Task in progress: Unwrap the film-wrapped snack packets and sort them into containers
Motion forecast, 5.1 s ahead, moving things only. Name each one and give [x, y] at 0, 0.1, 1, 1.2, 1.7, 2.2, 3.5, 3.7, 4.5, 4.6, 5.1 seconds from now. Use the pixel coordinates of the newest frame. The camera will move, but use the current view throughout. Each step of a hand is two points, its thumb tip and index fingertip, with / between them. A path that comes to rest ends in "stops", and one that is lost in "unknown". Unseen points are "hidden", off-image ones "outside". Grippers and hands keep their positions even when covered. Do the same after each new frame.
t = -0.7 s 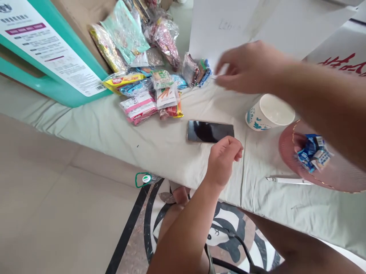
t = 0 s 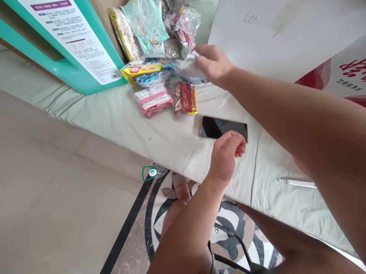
bundle of white snack packets: [192, 68] [205, 55] [243, 163] [245, 164] [266, 164] [289, 176] [296, 175] [294, 173] [273, 163] [271, 162] [278, 172]
small green-edged snack packet: hidden hidden [297, 172] [292, 179] stops
white utility knife: [297, 182] [297, 182] [297, 182] [297, 182] [287, 177] [312, 207] [325, 212] [324, 211] [300, 186] [303, 186] [340, 205]
left hand: [242, 134]/[241, 148] [239, 131]/[238, 146] [260, 143]/[246, 133] [257, 150]/[251, 138] [281, 155]/[269, 152] [302, 180]/[280, 150] [291, 193]/[296, 175] [292, 191]/[298, 175] unknown
right hand: [192, 60]/[189, 63] [216, 46]/[205, 48] [296, 186]/[289, 158] [294, 187]/[286, 171] [302, 186]/[290, 178] [335, 222]/[326, 210] [330, 197]/[302, 204] [329, 200]/[297, 204] [296, 188]/[293, 188] [298, 186]/[295, 183] [311, 212]/[304, 210]

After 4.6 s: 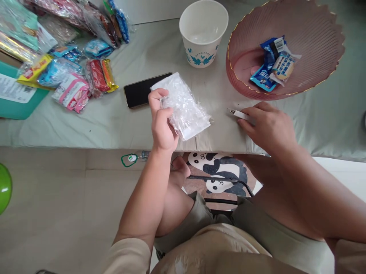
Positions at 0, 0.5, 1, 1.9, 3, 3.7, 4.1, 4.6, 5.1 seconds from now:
bundle of white snack packets: [181, 107] [197, 113] [206, 134] [208, 128] [202, 130] [211, 112] [218, 128] [316, 70] [271, 53]
large clear plastic film: hidden [220, 140] [204, 158] [226, 106] [222, 102] [221, 80] [204, 104] [176, 125] [171, 122]
white utility knife: [243, 116] [270, 120] stops
left hand: [168, 102]/[166, 95] [188, 103]/[183, 92] [213, 132]/[215, 103] [219, 127]/[214, 100] [206, 120]/[198, 95] [234, 136]/[204, 124] [182, 117]/[176, 127] [153, 101]/[158, 119] [134, 108]/[153, 127]
right hand: [237, 119]/[239, 117] [228, 138]/[218, 140] [229, 128]/[233, 123] [220, 127]/[225, 126] [220, 132]/[222, 130] [206, 133]/[222, 119] [218, 132]/[227, 118] [345, 43]/[319, 46] [223, 120]/[226, 92]

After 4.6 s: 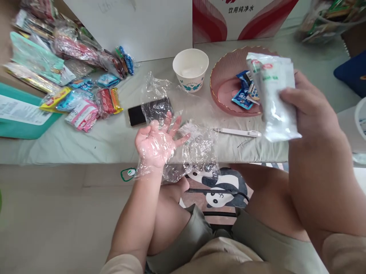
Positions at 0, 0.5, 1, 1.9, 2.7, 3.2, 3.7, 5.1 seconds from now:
bundle of white snack packets: [276, 95] [245, 81] stops
large clear plastic film: [172, 141] [168, 137] [193, 142] [248, 142] [257, 146] [278, 147] [249, 142] [219, 158]
left hand: [152, 123]/[157, 136] [137, 129]/[153, 142] [142, 121]/[151, 131] [217, 164]/[210, 165] [194, 149]/[192, 159] [191, 150]/[196, 150] [175, 139]/[183, 130] [194, 152]/[183, 140]
right hand: [275, 85]/[268, 82] [209, 135]/[209, 113] [224, 133]/[226, 144] [289, 121]/[290, 133] [314, 121]/[303, 136] [358, 137]/[313, 152] unknown

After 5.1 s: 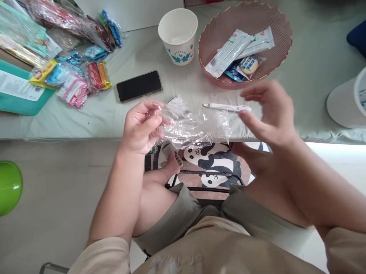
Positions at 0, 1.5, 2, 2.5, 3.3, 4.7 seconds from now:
large clear plastic film: [194, 126] [192, 125] [201, 123] [191, 118] [195, 127] [202, 111]
left hand: [167, 116]/[159, 108] [186, 117]/[175, 121] [191, 123]/[189, 128] [169, 111]/[177, 118] [184, 109]/[184, 115] [196, 117]/[186, 116]
right hand: [233, 117]/[236, 97] [218, 109]/[214, 134] [231, 108]/[223, 128] [211, 128]/[210, 121] [202, 122]/[208, 121] [222, 106]/[218, 121]

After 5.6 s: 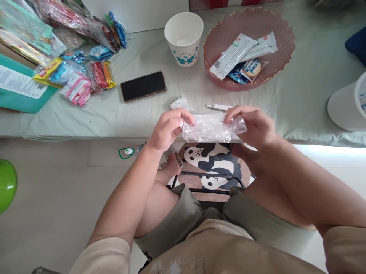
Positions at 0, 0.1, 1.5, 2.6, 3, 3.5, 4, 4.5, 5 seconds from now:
large clear plastic film: [210, 128] [208, 127] [210, 122] [190, 57] [182, 34] stops
small green-edged snack packet: [181, 104] [181, 104] [181, 104] [181, 104] [176, 110] [197, 106] [195, 96] [194, 93] [185, 105]
white utility knife: [222, 107] [222, 107] [222, 107] [222, 107] [222, 107] [222, 107] [224, 104] [210, 109] [221, 109]
right hand: [232, 109]/[228, 124] [228, 111]/[225, 126] [215, 119]/[217, 109] unknown

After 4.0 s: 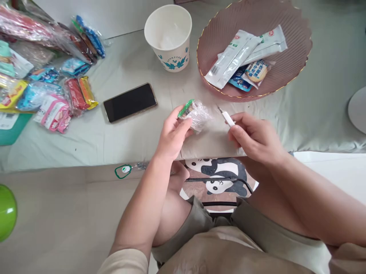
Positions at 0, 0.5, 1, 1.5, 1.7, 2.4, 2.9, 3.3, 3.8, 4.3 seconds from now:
small green-edged snack packet: [193, 116] [192, 116] [184, 131] [206, 139] [210, 133] [207, 136] [210, 133] [213, 140] [210, 135] [201, 139]
white utility knife: [230, 121] [214, 130] [225, 125] [235, 131] stops
left hand: [195, 116]/[192, 107] [191, 119]/[190, 106] [174, 118]/[179, 116] [205, 130]/[207, 121] [205, 127]/[203, 119] [210, 139]/[196, 124] [214, 145]/[213, 117] [212, 144]/[213, 117] [208, 133]/[206, 114] [201, 124]/[206, 128]
right hand: [226, 127]/[225, 127] [213, 135]/[219, 148] [225, 128]/[223, 122] [220, 137]/[220, 142] [223, 134]/[224, 137] [217, 136]/[223, 128] [215, 137]/[218, 127] [220, 134]/[218, 128] [222, 136]/[223, 125] [219, 151]/[225, 109]

